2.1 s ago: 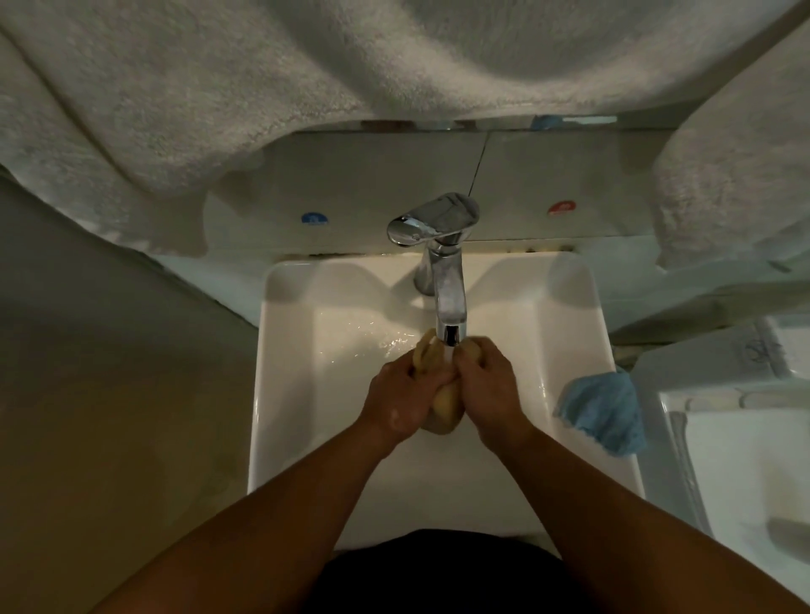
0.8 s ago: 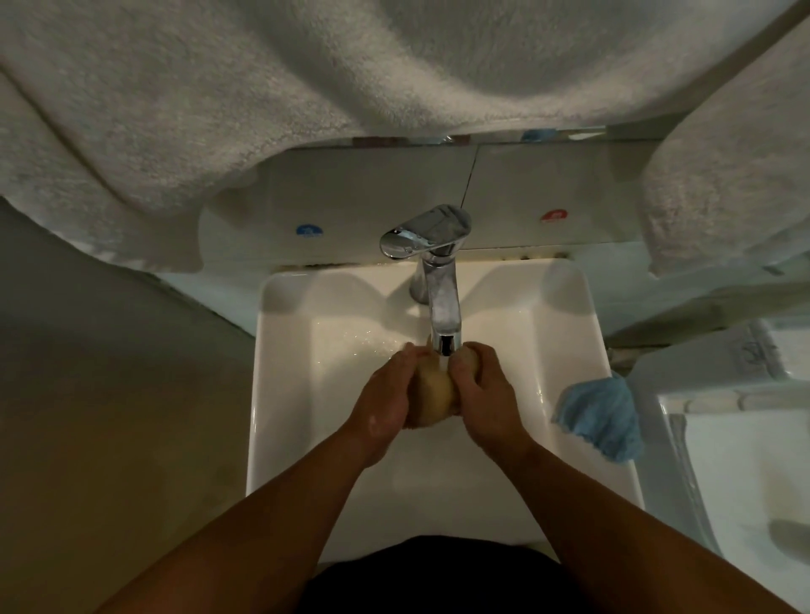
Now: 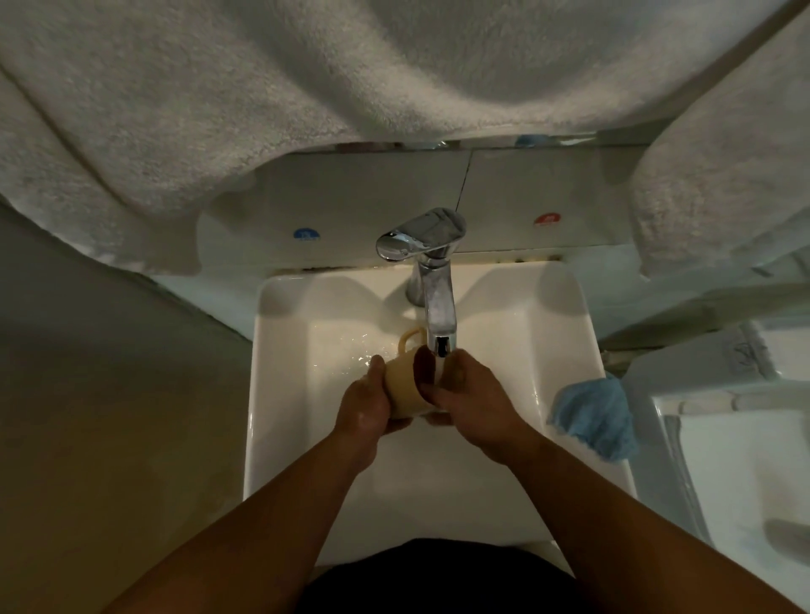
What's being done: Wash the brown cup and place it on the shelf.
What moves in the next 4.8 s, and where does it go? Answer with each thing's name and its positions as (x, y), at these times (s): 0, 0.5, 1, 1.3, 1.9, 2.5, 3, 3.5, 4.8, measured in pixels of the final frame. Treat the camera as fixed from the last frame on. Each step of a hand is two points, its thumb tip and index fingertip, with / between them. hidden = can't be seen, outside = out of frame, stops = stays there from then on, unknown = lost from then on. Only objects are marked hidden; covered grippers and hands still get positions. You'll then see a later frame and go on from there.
brown cup: (411, 382) (419, 384) (425, 386) (424, 389) (418, 385) (430, 385) (424, 385) (423, 394) (419, 381)
left hand: (374, 356)/(392, 371) (444, 430)/(407, 349) (431, 434)/(421, 347) (425, 436)/(424, 350) (418, 430)/(421, 356) (432, 429)/(426, 344) (428, 428)/(426, 345) (419, 431)/(424, 354) (420, 419)/(420, 333)
right hand: (420, 374)/(428, 358) (439, 381)/(445, 387) (443, 356)/(462, 393) (443, 371)/(451, 393) (436, 389)/(440, 388) (445, 368)/(453, 381) (446, 369)/(446, 395) (437, 390)/(432, 398) (436, 374)/(438, 387)

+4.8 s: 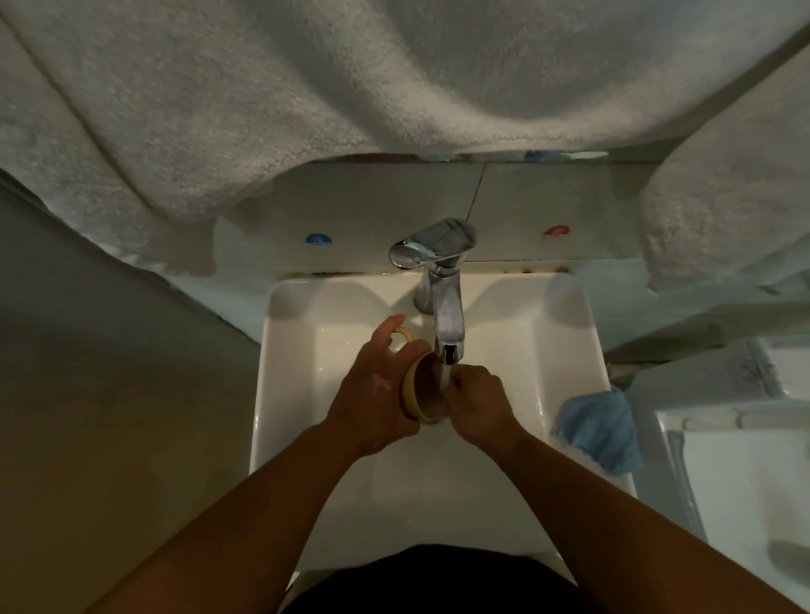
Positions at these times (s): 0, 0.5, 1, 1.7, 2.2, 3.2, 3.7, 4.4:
brown cup: (425, 387) (435, 384) (440, 394) (445, 392) (457, 382) (401, 388) (393, 397) (531, 429)
left hand: (425, 426)/(427, 340) (436, 428)/(427, 355) (428, 441)/(411, 374) (452, 421)/(429, 374) (478, 415)/(451, 343) (425, 435)/(392, 343) (414, 437)/(393, 355) (567, 472)/(520, 379)
right hand: (442, 381)/(444, 395) (448, 371)/(460, 369) (413, 417)/(441, 374) (461, 386)/(450, 378) (482, 363)/(452, 378) (467, 307)/(463, 254) (410, 332)/(398, 262) (506, 467)/(551, 395)

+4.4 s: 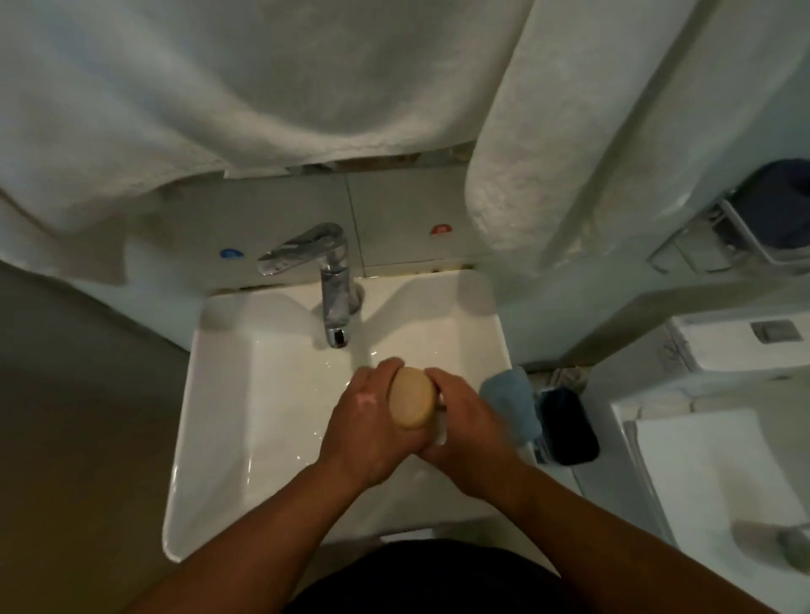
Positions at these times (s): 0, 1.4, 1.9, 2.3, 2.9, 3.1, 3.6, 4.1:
brown cup: (414, 400) (430, 405) (411, 392) (402, 381) (396, 389) (400, 405) (396, 383) (399, 410)
blue cloth: (511, 404) (492, 396) (456, 406) (449, 400) (452, 405) (456, 428) (454, 395) hidden
left hand: (442, 434)/(405, 357) (421, 453)/(425, 366) (392, 436)/(414, 354) (407, 436)/(404, 338) (398, 438)/(405, 345) (392, 436)/(411, 375) (393, 408)/(392, 339) (394, 414)/(403, 370)
right hand: (397, 438)/(428, 367) (491, 389)/(494, 371) (429, 408)/(448, 339) (433, 371)/(429, 370) (436, 385)/(439, 384) (440, 389)/(424, 378) (427, 403)/(413, 365) (443, 397)/(434, 381)

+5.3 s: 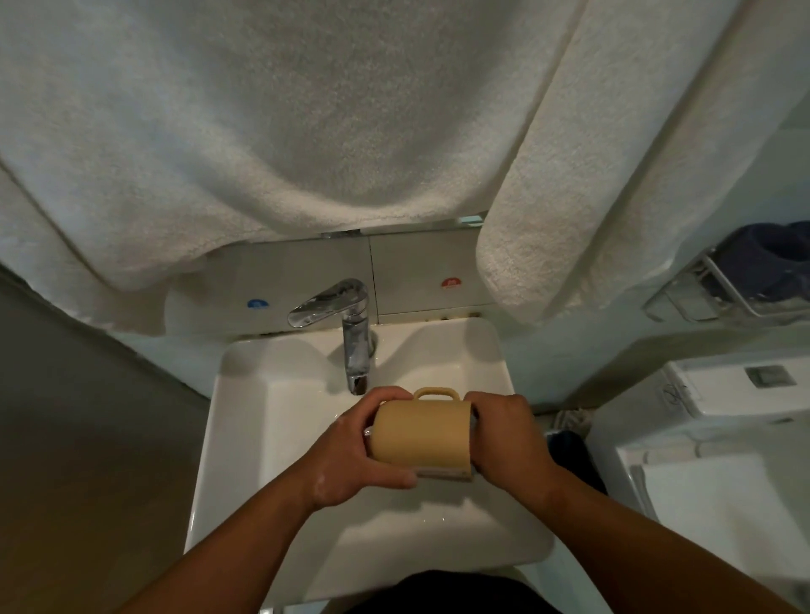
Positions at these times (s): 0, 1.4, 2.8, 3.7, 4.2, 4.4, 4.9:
brown cup: (423, 437) (432, 443) (396, 435) (416, 442) (432, 428) (415, 434) (418, 427)
blue cloth: (475, 423) hidden (430, 421) (435, 436) (485, 405) (435, 394) (452, 403)
left hand: (419, 483)/(412, 393) (410, 430)/(420, 399) (413, 462)/(408, 424) (439, 471)/(423, 425) (423, 466)/(413, 399) (429, 468)/(423, 400) (447, 460)/(428, 405)
right hand: (469, 443)/(465, 425) (469, 433)/(458, 424) (436, 405)/(445, 407) (436, 414)/(424, 400) (494, 369)/(483, 355) (424, 386)/(417, 365) (428, 393)/(451, 402)

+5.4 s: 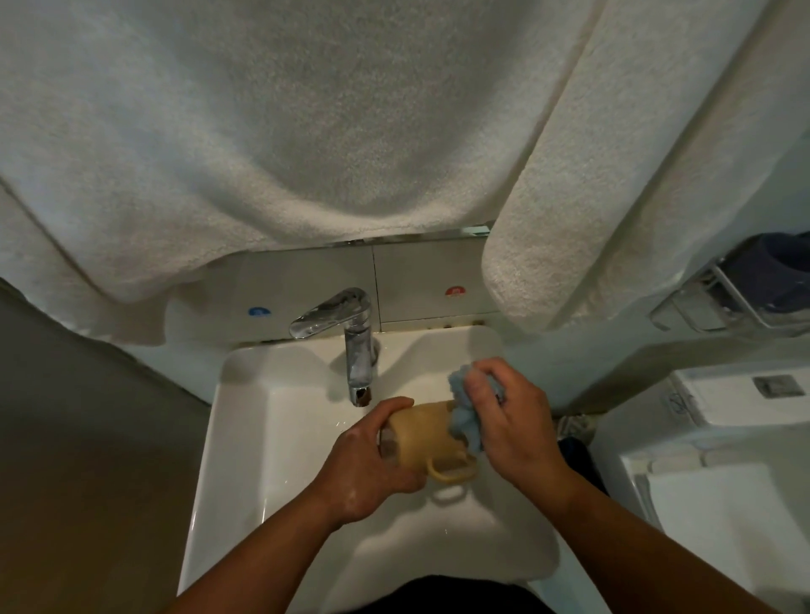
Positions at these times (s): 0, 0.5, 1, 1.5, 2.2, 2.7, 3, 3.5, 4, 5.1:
blue cloth: (470, 406) (436, 408) (459, 404) (455, 407) (436, 409) (456, 413) (435, 422) (476, 395) (470, 404) (478, 401)
left hand: (431, 485)/(417, 402) (444, 478)/(416, 389) (451, 486)/(426, 385) (442, 483)/(417, 413) (445, 487)/(416, 410) (453, 469)/(419, 408) (442, 492)/(420, 416) (439, 495)/(428, 406) (455, 467)/(418, 401) (456, 479)/(414, 401)
right hand: (468, 372)/(461, 379) (426, 411)/(419, 385) (443, 405)/(446, 374) (457, 396)/(442, 379) (437, 415)/(425, 395) (453, 403)/(442, 389) (437, 417)/(423, 401) (463, 387)/(450, 375) (466, 400)/(456, 382) (467, 395)/(474, 381)

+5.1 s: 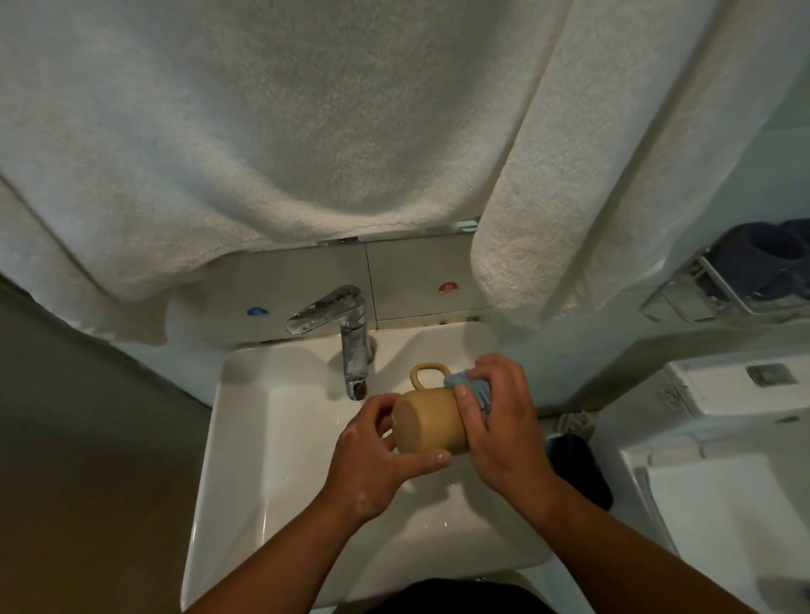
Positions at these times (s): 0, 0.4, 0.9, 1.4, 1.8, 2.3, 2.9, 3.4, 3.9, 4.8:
brown cup: (430, 422) (429, 426) (416, 425) (408, 436) (415, 429) (446, 425) (477, 440) (492, 441) (558, 422) outside
blue cloth: (471, 390) (454, 399) (496, 426) (420, 411) (435, 420) (512, 440) (521, 444) (515, 446) hidden hidden
left hand: (450, 466)/(409, 393) (450, 473)/(419, 392) (431, 467)/(398, 385) (436, 464)/(406, 393) (441, 467)/(415, 395) (470, 465)/(435, 395) (501, 479)/(461, 405) (518, 479)/(474, 408) (579, 460)/(544, 378) outside
right hand: (459, 384)/(466, 371) (453, 393)/(441, 378) (495, 383)/(488, 383) (427, 427)/(417, 410) (440, 433)/(432, 415) (503, 417)/(500, 404) (546, 407)/(542, 401) (511, 442)/(515, 417) (562, 459)/(558, 376) outside

